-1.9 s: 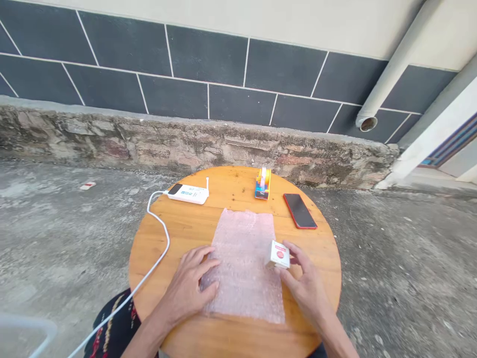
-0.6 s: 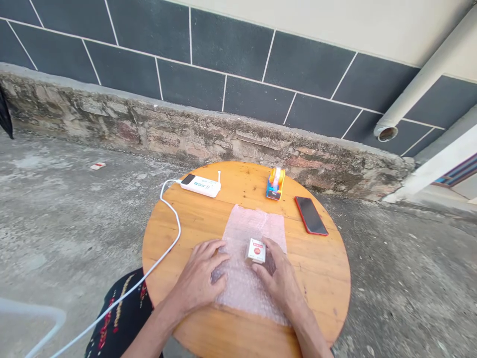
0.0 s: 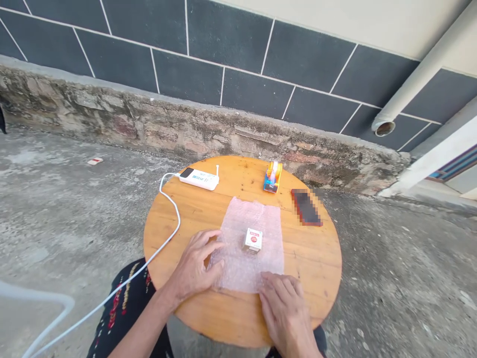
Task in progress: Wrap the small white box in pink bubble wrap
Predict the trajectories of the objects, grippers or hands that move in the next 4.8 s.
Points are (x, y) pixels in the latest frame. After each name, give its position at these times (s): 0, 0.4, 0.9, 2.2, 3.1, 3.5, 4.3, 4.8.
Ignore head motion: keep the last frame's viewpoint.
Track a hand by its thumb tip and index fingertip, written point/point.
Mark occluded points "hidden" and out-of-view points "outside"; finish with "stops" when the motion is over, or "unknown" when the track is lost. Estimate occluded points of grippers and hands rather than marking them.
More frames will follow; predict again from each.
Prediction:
pink bubble wrap sheet: (249, 247) (251, 238) (255, 233) (254, 232) (251, 233) (251, 234) (252, 237) (252, 238)
left hand: (217, 262)/(227, 250) (237, 268)/(247, 268) (245, 248)/(251, 253) (245, 239)/(250, 242) (247, 237)/(251, 241) (250, 239)/(251, 241) stops
right hand: (267, 294)/(258, 292) (275, 278)/(270, 279) (261, 250)/(258, 225) (271, 230)/(260, 221) (282, 238)/(265, 223) (271, 236)/(275, 242) (270, 242)/(272, 239) (279, 230)/(278, 235)

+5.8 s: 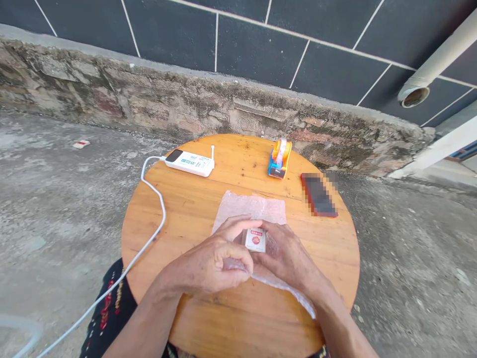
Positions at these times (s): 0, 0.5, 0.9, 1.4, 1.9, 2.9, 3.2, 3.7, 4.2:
small white box with red logo: (256, 240) (257, 246) (257, 246) (253, 252) (251, 251) (255, 253) (256, 254) (258, 259) hidden
pink bubble wrap sheet: (254, 240) (260, 232) (260, 234) (259, 233) (256, 236) (265, 233) (274, 232) (274, 236) (268, 238)
left hand: (240, 268)/(252, 279) (245, 237)/(250, 241) (246, 237)/(251, 241) (248, 241)/(256, 237) (201, 246)/(203, 243) (234, 242)/(232, 247) (245, 250)/(245, 254) (245, 267)/(254, 258) (246, 270)/(261, 273)
right hand: (258, 251)/(251, 227) (297, 247)/(284, 219) (282, 243)/(280, 227) (268, 263)/(257, 251) (257, 259)/(247, 248) (252, 261)/(245, 250) (256, 257)/(251, 229) (262, 263)/(259, 229) (264, 269)/(260, 228)

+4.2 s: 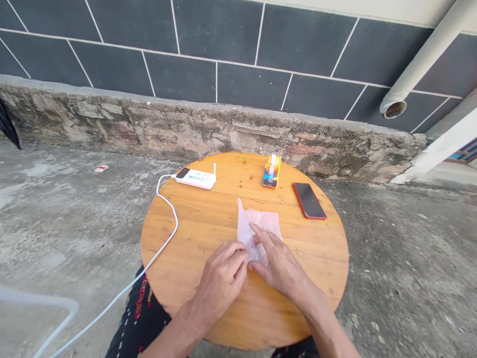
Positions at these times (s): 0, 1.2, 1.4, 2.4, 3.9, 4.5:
pink bubble wrap sheet: (258, 234) (261, 240) (259, 240) (256, 234) (249, 231) (249, 232)
right hand: (256, 261)/(250, 225) (281, 259)/(279, 257) (272, 255)/(274, 260) (266, 252)/(271, 260) (257, 258)/(251, 248) (259, 260)/(253, 242)

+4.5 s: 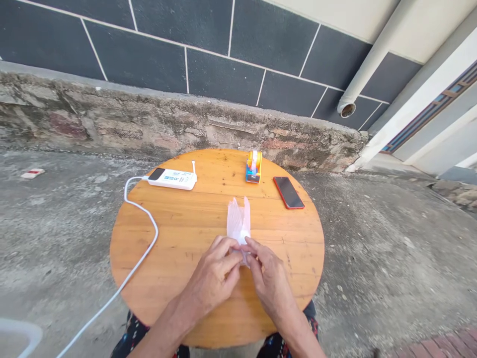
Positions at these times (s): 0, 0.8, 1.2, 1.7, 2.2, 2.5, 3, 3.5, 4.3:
left hand: (235, 261)/(247, 265) (235, 252)/(238, 258) (235, 254)/(239, 259) (229, 236)/(240, 235) (235, 226)/(240, 235) (244, 221)/(237, 230) (237, 224)/(233, 232) (231, 225)/(233, 229) (242, 265)/(251, 261)
right hand: (252, 256)/(244, 240) (249, 258)/(244, 235) (249, 257)/(241, 241) (251, 257)/(239, 242) (251, 258)/(238, 243) (252, 258)/(238, 243) (252, 257)/(238, 242) (250, 255)/(235, 235) (252, 247)/(242, 227)

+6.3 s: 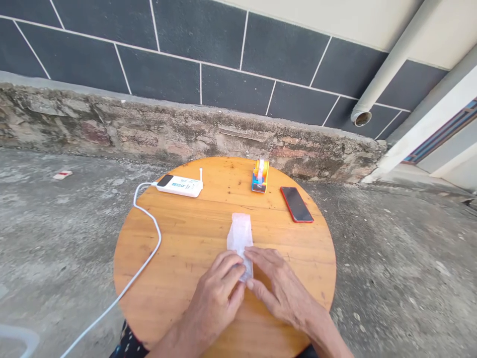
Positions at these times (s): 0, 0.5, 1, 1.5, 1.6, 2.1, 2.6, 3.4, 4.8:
left hand: (237, 277)/(252, 274) (237, 273)/(252, 272) (239, 287)/(257, 278) (238, 281)/(256, 267) (238, 279)/(255, 267) (233, 281)/(248, 269) (240, 239)/(233, 251) (232, 247)/(228, 252) (230, 249)/(238, 247)
right hand: (251, 281)/(246, 254) (251, 281)/(241, 256) (251, 282)/(245, 278) (252, 274)/(243, 265) (251, 275)/(242, 262) (247, 288)/(241, 264) (245, 287)/(240, 269) (247, 285)/(239, 269) (246, 285)/(236, 273)

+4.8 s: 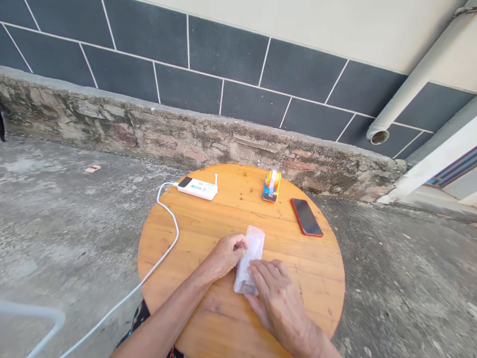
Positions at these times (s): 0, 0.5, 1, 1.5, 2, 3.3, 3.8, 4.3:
small white box with red logo: hidden hidden (252, 267) (250, 258) (250, 262) (251, 279) (250, 279) (250, 275)
pink bubble wrap sheet: (250, 259) (249, 258) (249, 259) (248, 255) (249, 256) (250, 268) stops
left hand: (241, 252)/(248, 251) (234, 256)/(246, 263) (235, 257)/(242, 266) (238, 276)/(250, 242) (243, 277)/(255, 256) (235, 289)/(253, 267) stops
right hand: (255, 288)/(246, 275) (254, 286)/(246, 273) (257, 282)/(256, 274) (252, 274)/(246, 263) (254, 276)/(246, 257) (252, 241)/(243, 229) (250, 245)/(246, 250) (244, 249)/(240, 258)

